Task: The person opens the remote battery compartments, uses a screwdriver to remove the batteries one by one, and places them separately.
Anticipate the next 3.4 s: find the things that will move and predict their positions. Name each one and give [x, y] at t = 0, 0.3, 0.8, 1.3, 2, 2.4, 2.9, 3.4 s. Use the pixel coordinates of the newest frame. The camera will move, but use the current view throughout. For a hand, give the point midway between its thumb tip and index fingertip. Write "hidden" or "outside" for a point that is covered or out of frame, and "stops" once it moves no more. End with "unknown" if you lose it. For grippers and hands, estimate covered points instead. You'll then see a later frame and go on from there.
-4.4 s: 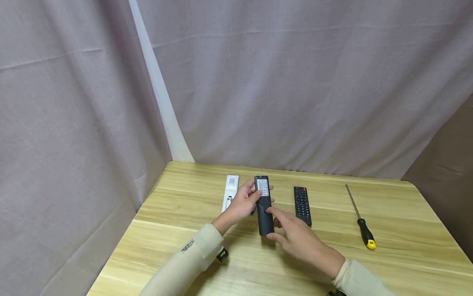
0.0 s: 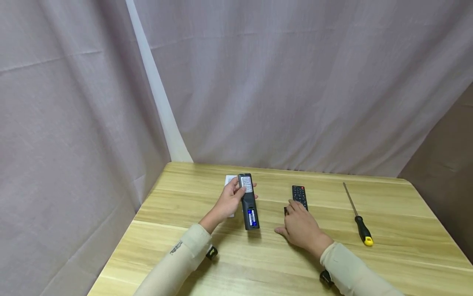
slim black remote with white label: [248, 201] [247, 201] [247, 200] [245, 200] [241, 200] [243, 200] [245, 200] [251, 190]
screwdriver with black and yellow handle: [357, 216] [357, 216] [357, 216] [357, 216] [364, 214] [363, 212] [355, 210] [324, 211]
blue and white battery: [253, 217] [253, 218] [252, 215] [250, 216] [248, 216] [249, 215] [251, 216] [258, 205]
blue and white battery: [251, 218] [250, 219] [249, 216] [247, 216] [245, 217] [246, 216] [248, 217] [255, 205]
right hand: [292, 225] [292, 214] [315, 227] [332, 230] [372, 222] [373, 218] [365, 211] [332, 209]

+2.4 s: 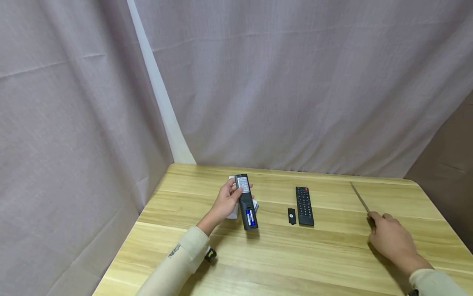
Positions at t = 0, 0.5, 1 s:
slim black remote with white label: [246, 201] [248, 202] [254, 191]
screwdriver with black and yellow handle: [369, 214] [360, 212] [328, 213]
blue and white battery: [252, 217] [254, 218] [261, 206]
blue and white battery: [249, 218] [251, 218] [258, 207]
left hand: [251, 183] [254, 183] [258, 175]
right hand: [378, 220] [370, 212] [337, 211]

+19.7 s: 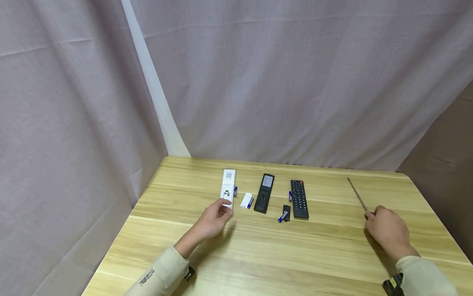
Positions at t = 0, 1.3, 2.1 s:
left hand: [241, 208] [247, 207] [298, 193]
right hand: [377, 216] [345, 210] [334, 215]

